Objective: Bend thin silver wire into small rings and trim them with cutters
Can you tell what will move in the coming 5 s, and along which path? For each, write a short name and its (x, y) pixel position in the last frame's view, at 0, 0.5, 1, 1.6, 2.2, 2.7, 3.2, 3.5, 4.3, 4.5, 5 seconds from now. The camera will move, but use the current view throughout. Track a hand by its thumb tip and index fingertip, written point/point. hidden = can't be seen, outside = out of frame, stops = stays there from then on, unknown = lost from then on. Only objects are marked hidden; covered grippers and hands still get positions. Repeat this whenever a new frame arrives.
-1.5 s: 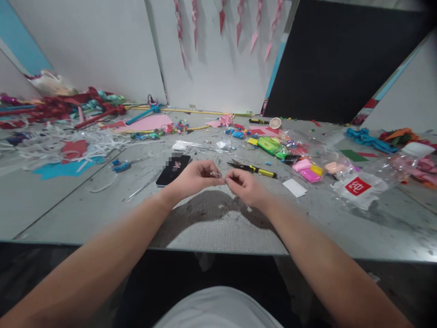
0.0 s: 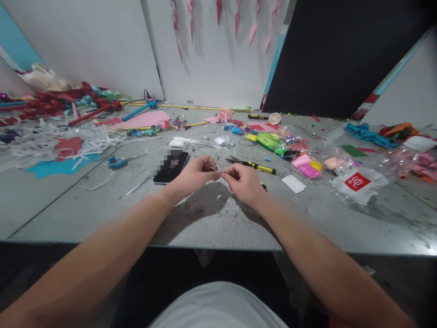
left hand: (224, 173)/(215, 170) (223, 175)/(215, 174) (227, 176)/(218, 174) (223, 172)/(221, 171) (226, 173)/(223, 176) (224, 178)/(224, 180) (224, 173)/(221, 176) (225, 177)/(224, 178) (225, 169)/(222, 170) (225, 169)/(221, 171) (222, 178)/(223, 177)

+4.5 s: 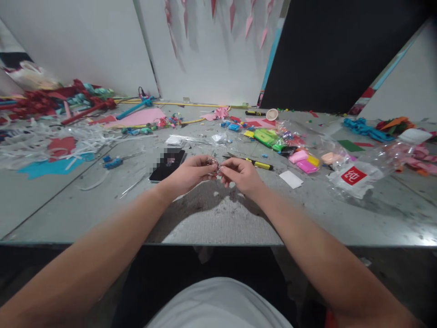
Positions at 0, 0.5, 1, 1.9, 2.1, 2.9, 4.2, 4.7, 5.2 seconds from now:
left hand: (221, 167)/(217, 168) (219, 176)/(219, 174) (216, 177)/(219, 176) unknown

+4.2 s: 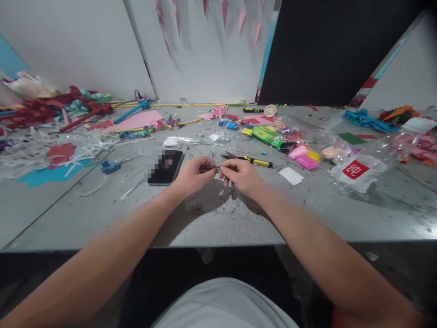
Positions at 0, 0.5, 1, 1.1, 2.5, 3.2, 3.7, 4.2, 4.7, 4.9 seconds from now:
thin silver wire rings: (216, 169) (213, 168) (214, 169) (214, 170) (216, 169) (214, 171) (214, 174) (215, 175) (217, 180) (216, 179)
left hand: (217, 171)/(215, 172) (221, 169)/(218, 169) (220, 174)/(218, 173) (219, 174)/(218, 174) (220, 174)/(220, 171) (222, 178)/(220, 175) stops
right hand: (218, 168)/(219, 174) (217, 169)/(221, 171) (215, 175)/(220, 175) (214, 175)/(220, 174) (219, 175)/(222, 173) (218, 179)/(223, 176) (221, 178)/(225, 177) (221, 174)/(223, 176) (222, 180)/(224, 186) (221, 179)/(223, 185)

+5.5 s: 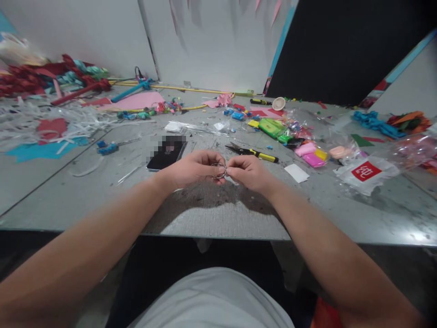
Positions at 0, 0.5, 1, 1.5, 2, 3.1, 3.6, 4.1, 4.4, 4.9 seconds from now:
thin silver wire rings: (221, 169) (221, 171) (217, 164) (210, 151) (196, 137) (195, 137) (197, 139) stops
yellow and black pliers: (251, 152) (251, 152) (250, 152) (247, 154) (229, 162) (228, 164) (231, 163) (229, 157) (232, 160) (235, 162)
left hand: (227, 172)/(225, 170) (226, 173)/(223, 171) (223, 162)/(223, 159) (215, 150)/(212, 145) (200, 133)/(195, 130) (200, 137)/(195, 133) (203, 136)/(198, 137) (206, 136)/(199, 142) stops
right hand: (227, 171)/(230, 178) (227, 173)/(230, 178) (237, 156)/(243, 151) (251, 168)/(249, 161) (222, 172)/(225, 166) (226, 175)/(224, 170) (229, 171)/(228, 169) (234, 171)/(235, 158) (227, 168)/(228, 162) (232, 170)/(230, 167)

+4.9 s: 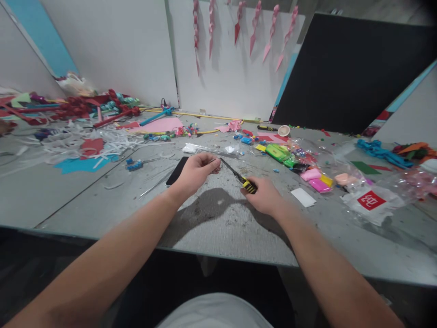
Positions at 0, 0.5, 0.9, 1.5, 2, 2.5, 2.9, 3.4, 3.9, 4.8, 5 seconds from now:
thin silver wire rings: (216, 164) (215, 164) (216, 165) (216, 167) (214, 164) (216, 165) (221, 171) (228, 180) stops
yellow and black pliers: (247, 183) (243, 179) (246, 184) (245, 183) (248, 177) (244, 180) (250, 183) (263, 185) stops
left hand: (226, 161)/(219, 165) (224, 161)/(218, 166) (226, 162)/(218, 168) (226, 164)/(219, 169) (221, 160)/(217, 163) (222, 163)/(216, 164) (225, 171)/(224, 166) (231, 185)/(232, 173) (232, 181)/(230, 180) (235, 184)/(230, 186) (235, 182)/(230, 183)
right hand: (243, 190)/(241, 187) (246, 191)/(247, 182) (241, 191)/(241, 190) (247, 192)/(245, 186) (247, 185)/(247, 176) (239, 188)/(242, 177) (242, 189)/(253, 180) (231, 185)/(234, 188) (228, 183)/(234, 186) (231, 179)/(235, 185) (235, 177)/(237, 180)

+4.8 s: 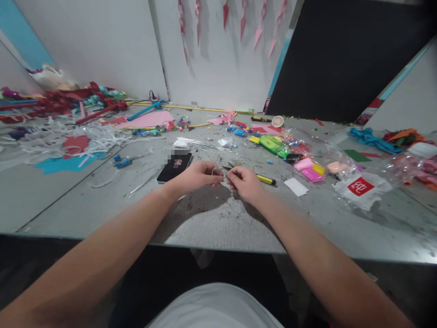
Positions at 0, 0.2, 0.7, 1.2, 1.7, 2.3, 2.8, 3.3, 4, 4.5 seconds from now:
thin silver wire rings: (218, 175) (221, 172) (220, 172) (221, 169) (223, 173) (215, 171) (208, 157) (205, 157) (205, 162) (207, 156)
yellow and black pliers: (253, 176) (253, 176) (253, 176) (253, 176) (253, 176) (247, 176) (244, 167) stops
left hand: (226, 177)/(222, 180) (227, 175)/(222, 177) (229, 175)/(223, 175) (221, 176)/(224, 167) (224, 180)/(226, 175) (219, 169)/(221, 167) (211, 158)/(208, 151) (212, 160)/(209, 157) (210, 163)/(204, 168) (213, 159)/(208, 166)
right hand: (223, 172)/(227, 178) (226, 170)/(229, 173) (226, 174)/(228, 171) (233, 170)/(234, 168) (226, 174)/(226, 172) (237, 188)/(246, 167) (252, 181)/(247, 165) (249, 176)/(247, 159) (249, 177)/(245, 163) (246, 179)/(245, 167)

